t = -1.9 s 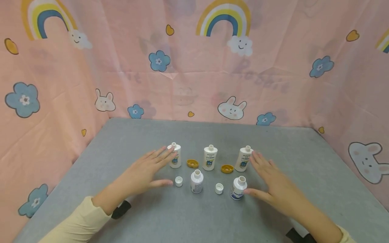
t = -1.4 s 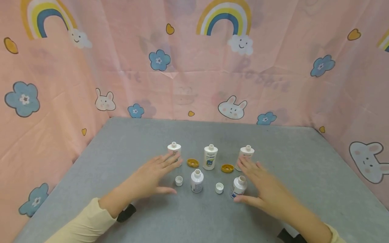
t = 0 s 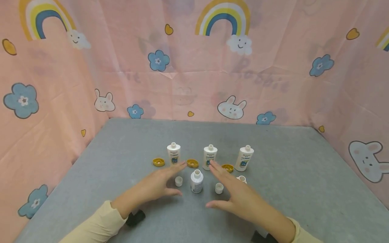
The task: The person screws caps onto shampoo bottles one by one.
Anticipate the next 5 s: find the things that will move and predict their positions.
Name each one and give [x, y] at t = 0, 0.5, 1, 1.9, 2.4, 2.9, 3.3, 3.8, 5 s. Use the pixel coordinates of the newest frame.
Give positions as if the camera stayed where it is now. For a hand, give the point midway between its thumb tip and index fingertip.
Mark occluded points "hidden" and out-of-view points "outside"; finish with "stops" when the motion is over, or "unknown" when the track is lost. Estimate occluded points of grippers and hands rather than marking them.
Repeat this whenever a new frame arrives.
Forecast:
small round white bottle: [197, 182] [197, 182] [197, 182] [197, 182] [198, 184] [204, 176] [208, 175] stops
white screw cap: [179, 181] [179, 181] [179, 181] [179, 182] [182, 179] [188, 165] [189, 161] stops
left hand: [191, 178] [187, 179] [189, 178] [188, 181] [191, 178] [196, 166] [196, 162] [198, 161] [200, 161]
right hand: [211, 182] [205, 183] [202, 180] [200, 179] [201, 181] [206, 174] stops

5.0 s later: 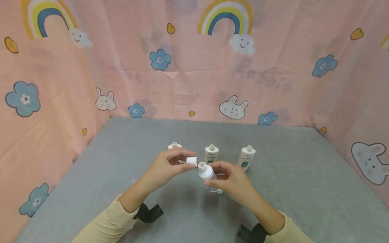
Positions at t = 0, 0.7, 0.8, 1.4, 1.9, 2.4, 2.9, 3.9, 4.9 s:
white screw cap: [191, 161] [194, 164] [195, 164] [196, 167] [197, 167] [197, 165] [197, 166] stops

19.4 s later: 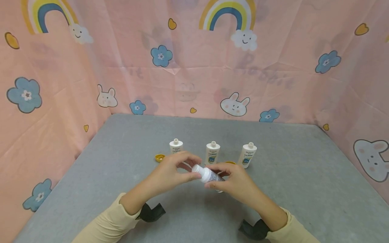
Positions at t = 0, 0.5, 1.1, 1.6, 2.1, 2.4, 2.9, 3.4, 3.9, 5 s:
small round white bottle: [211, 178] [211, 178] [211, 178] [206, 179] [201, 173] [196, 175] stops
white screw cap: [197, 169] [197, 171] [198, 171] [196, 169] [194, 162] [193, 163] [192, 166] stops
left hand: [206, 170] [205, 171] [206, 172] [207, 168] [204, 163] [203, 164] [200, 167] [200, 169] [220, 171] [231, 187]
right hand: [210, 176] [210, 177] [210, 178] [207, 175] [202, 169] [199, 170] [196, 173] [200, 171] [235, 166] [243, 181]

